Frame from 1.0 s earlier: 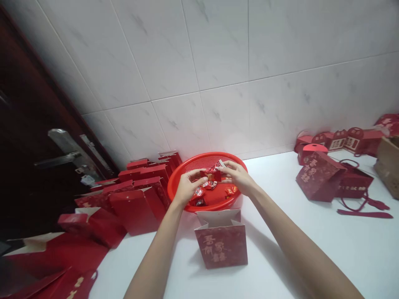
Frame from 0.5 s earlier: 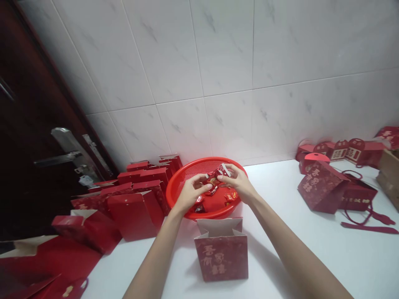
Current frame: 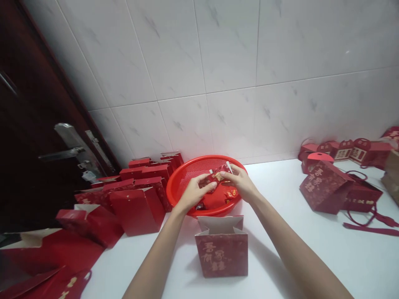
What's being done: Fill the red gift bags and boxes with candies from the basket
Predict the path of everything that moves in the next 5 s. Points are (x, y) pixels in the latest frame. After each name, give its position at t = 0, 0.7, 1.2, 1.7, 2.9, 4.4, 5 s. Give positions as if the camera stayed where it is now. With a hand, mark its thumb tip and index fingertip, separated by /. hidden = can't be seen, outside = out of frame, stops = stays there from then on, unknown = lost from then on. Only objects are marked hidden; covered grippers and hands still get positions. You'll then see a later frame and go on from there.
bunch of red and white wrapped candies: (224, 170) (232, 169) (233, 167) (232, 169) (229, 169) (226, 165) (227, 163)
left hand: (219, 184)/(219, 179) (225, 212)/(232, 208) unknown
right hand: (220, 172)/(222, 171) (235, 167)/(239, 168) (234, 165)/(237, 165) (232, 165)/(236, 166) (226, 169)/(230, 168) (217, 166)/(223, 163) (218, 167)/(223, 165)

